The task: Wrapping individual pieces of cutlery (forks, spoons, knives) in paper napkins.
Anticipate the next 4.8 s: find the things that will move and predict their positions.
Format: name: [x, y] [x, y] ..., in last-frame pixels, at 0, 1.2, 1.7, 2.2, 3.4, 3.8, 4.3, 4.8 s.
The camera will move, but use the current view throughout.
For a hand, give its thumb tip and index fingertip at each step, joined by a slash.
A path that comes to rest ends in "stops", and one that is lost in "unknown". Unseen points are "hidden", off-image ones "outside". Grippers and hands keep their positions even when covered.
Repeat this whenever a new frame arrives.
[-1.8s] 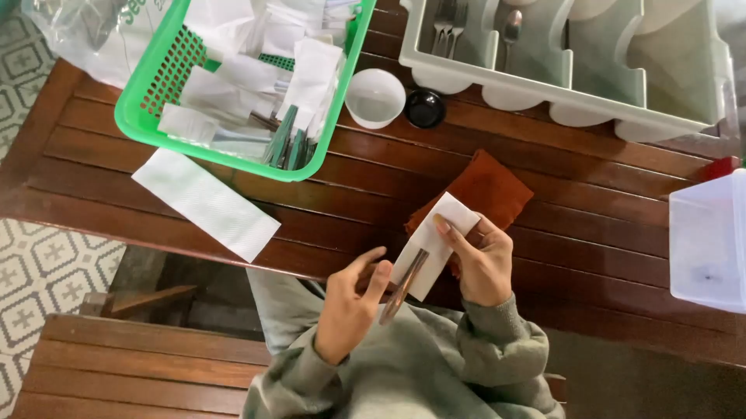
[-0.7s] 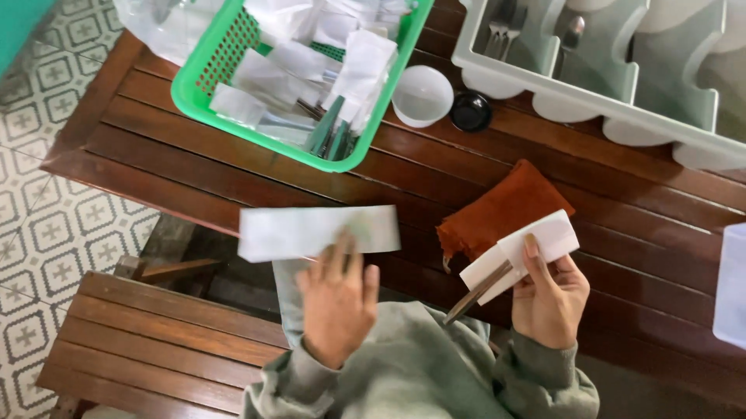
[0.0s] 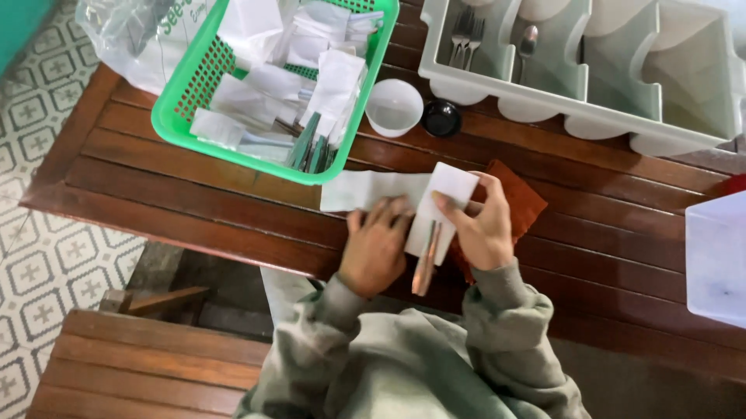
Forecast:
napkin-wrapped metal cutlery set: [438, 221] [400, 213] [400, 213] [423, 211] [454, 233] stops
folded white paper napkin: [382, 192] [381, 192] [385, 192] [400, 192] [444, 186] stops
orange cloth: [507, 207] [480, 206] [585, 211] stops
left hand: [397, 242]/[413, 213] [398, 235]/[389, 202] [399, 237]/[393, 204] [420, 237]/[417, 201] [392, 217]/[384, 194] [389, 215]/[383, 196] [395, 218]/[391, 198] [395, 220]/[391, 199]
right hand: [431, 198]/[463, 170] [424, 235]/[463, 195] [546, 249]/[560, 204] [429, 217]/[448, 176] [336, 60]/[350, 50] [328, 86]/[352, 57] [335, 93]/[349, 58] [340, 85]/[354, 56]

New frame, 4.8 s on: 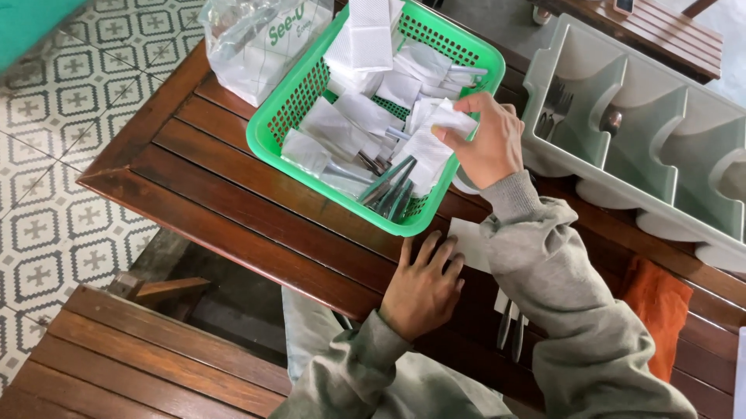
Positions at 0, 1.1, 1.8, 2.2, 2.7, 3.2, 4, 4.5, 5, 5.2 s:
napkin-wrapped metal cutlery set: [425, 151] [553, 215] [488, 277] [501, 254] stops
napkin-wrapped pale plastic utensil: [373, 118] [373, 118] [373, 118] [373, 118] [373, 118] [373, 118] [356, 107] [362, 112] [358, 97] [356, 92]
left hand: [462, 282]/[461, 258] [427, 277]/[457, 254] [456, 268]/[458, 248] [473, 288]/[476, 268] [522, 266]/[501, 268] [515, 316]/[528, 307] [517, 317]/[523, 307] [519, 317]/[524, 312] [501, 321]/[520, 316] [527, 315]/[523, 315]
right hand: [436, 135]/[460, 111] [583, 185]/[581, 172] [494, 250]/[491, 216] [522, 278]/[528, 253] [494, 142]/[500, 135] [386, 114]/[391, 90] [366, 123]/[400, 121] [372, 125]/[396, 121] [373, 112]/[386, 123] [376, 112]/[383, 126]

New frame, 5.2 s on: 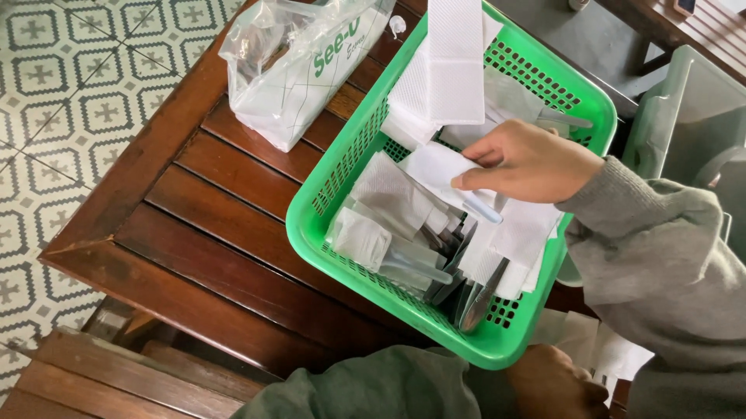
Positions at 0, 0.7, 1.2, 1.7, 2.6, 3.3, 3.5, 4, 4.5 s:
napkin-wrapped pale plastic utensil: [449, 177] [607, 103] [538, 89] stops
napkin-wrapped pale plastic utensil: [378, 246] [378, 246] [378, 246] [378, 246] [378, 246] [370, 245] [375, 250] [383, 248] [549, 194]
left hand: [591, 409]/[582, 401] [595, 410]/[587, 407] [570, 402]/[591, 405] outside/[564, 393] [575, 415]/[598, 415] outside outside outside unknown
right hand: [455, 182]/[459, 198] [611, 116]/[586, 101] [549, 99]/[547, 73] [518, 106]/[530, 94] [488, 159]/[503, 158] [357, 263]/[370, 230] [369, 258]/[379, 228] [376, 252]/[384, 228] [546, 167]/[538, 139]

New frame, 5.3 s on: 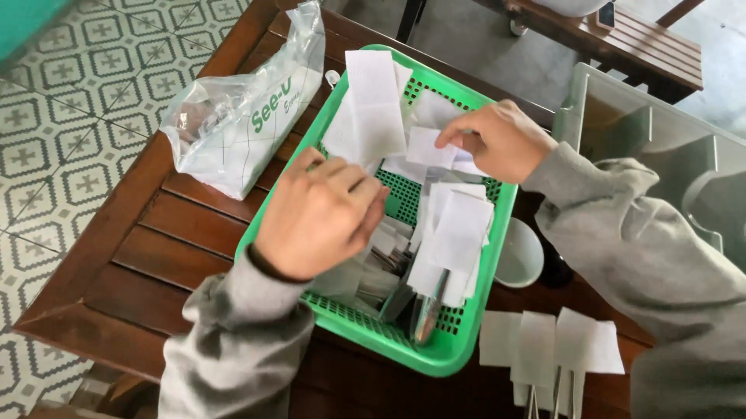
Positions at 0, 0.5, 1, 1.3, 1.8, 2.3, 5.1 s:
napkin-wrapped pale plastic utensil: [441, 151] [425, 164] [423, 169] [426, 171] [437, 158] [431, 168] [431, 168]
left hand: [383, 192]/[366, 202] [384, 208]/[365, 218] [381, 204]/[362, 215] [349, 177]/[342, 192] [300, 160]/[306, 188] [240, 170]/[290, 188] [660, 371]/[638, 358]
right hand: [455, 138]/[439, 152] [437, 165]/[432, 156] [461, 174]/[463, 166] [489, 181]/[469, 167] [484, 174]/[483, 160] [488, 167]/[496, 149] outside

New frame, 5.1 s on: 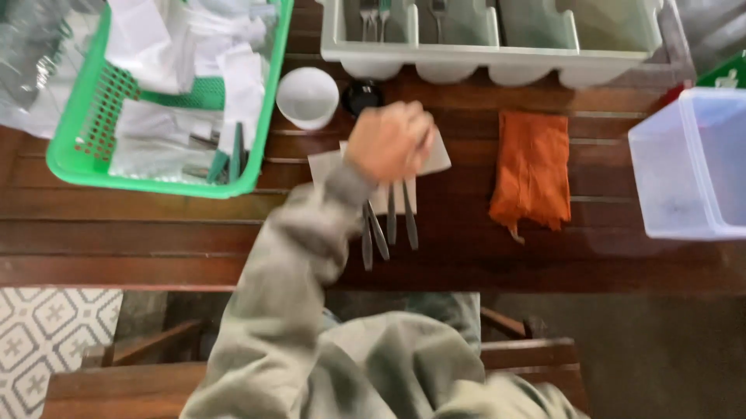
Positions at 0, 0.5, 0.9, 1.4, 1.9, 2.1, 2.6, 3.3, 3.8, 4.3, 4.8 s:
napkin-wrapped metal cutlery set: [401, 196] [401, 196] [399, 175] [398, 176] [431, 193] [412, 217] [360, 220] [345, 220] [353, 227] [355, 240] [351, 249]
left hand: [430, 135]/[418, 134] [380, 189]/[376, 185] [384, 209]/[378, 197] [382, 210]/[378, 197] [385, 206]/[377, 196] [359, 179]/[360, 152] [330, 176]/[344, 157] [310, 181]/[311, 168] [323, 189]/[328, 165] [320, 205]/[321, 167] [313, 212]/[317, 175]
right hand: [328, 409]/outside [402, 180]/[426, 176] [389, 177]/[417, 168] [390, 169]/[408, 162] [418, 180]/[444, 165] [402, 211]/[426, 183] [383, 248]/[387, 228] [399, 265]/[399, 253] [396, 265]/[399, 249] [340, 238]/[344, 224] [342, 241]/[349, 240]

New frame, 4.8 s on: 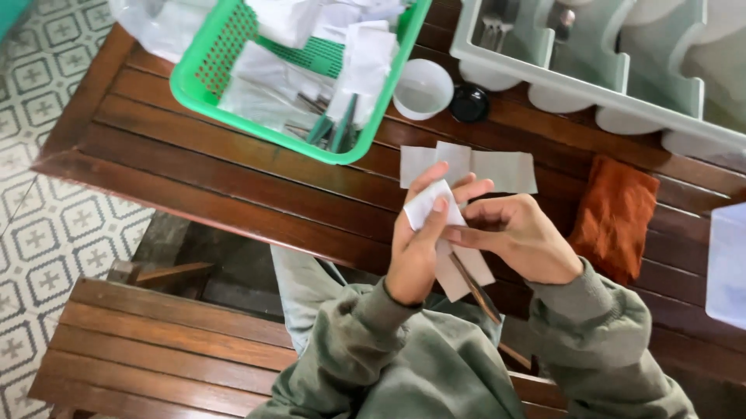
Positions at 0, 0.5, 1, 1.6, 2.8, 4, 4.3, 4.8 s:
napkin-wrapped metal cutlery set: [450, 244] [388, 221] [347, 82] [285, 101] [276, 112] [267, 108] [277, 117] [277, 117]
left hand: [440, 200]/[444, 165] [356, 171]/[365, 128] [235, 122]/[229, 103] [236, 123]/[248, 110] [232, 133]/[246, 117] [224, 126]/[240, 115] [227, 127]/[244, 114] [328, 161]/[330, 147]
right hand: [446, 234]/[450, 236] [374, 211]/[378, 210] [326, 69]/[323, 61] [254, 93]/[267, 71] [267, 104]/[265, 83] [283, 111]/[283, 116] [350, 111]/[351, 105] [466, 238]/[476, 234]

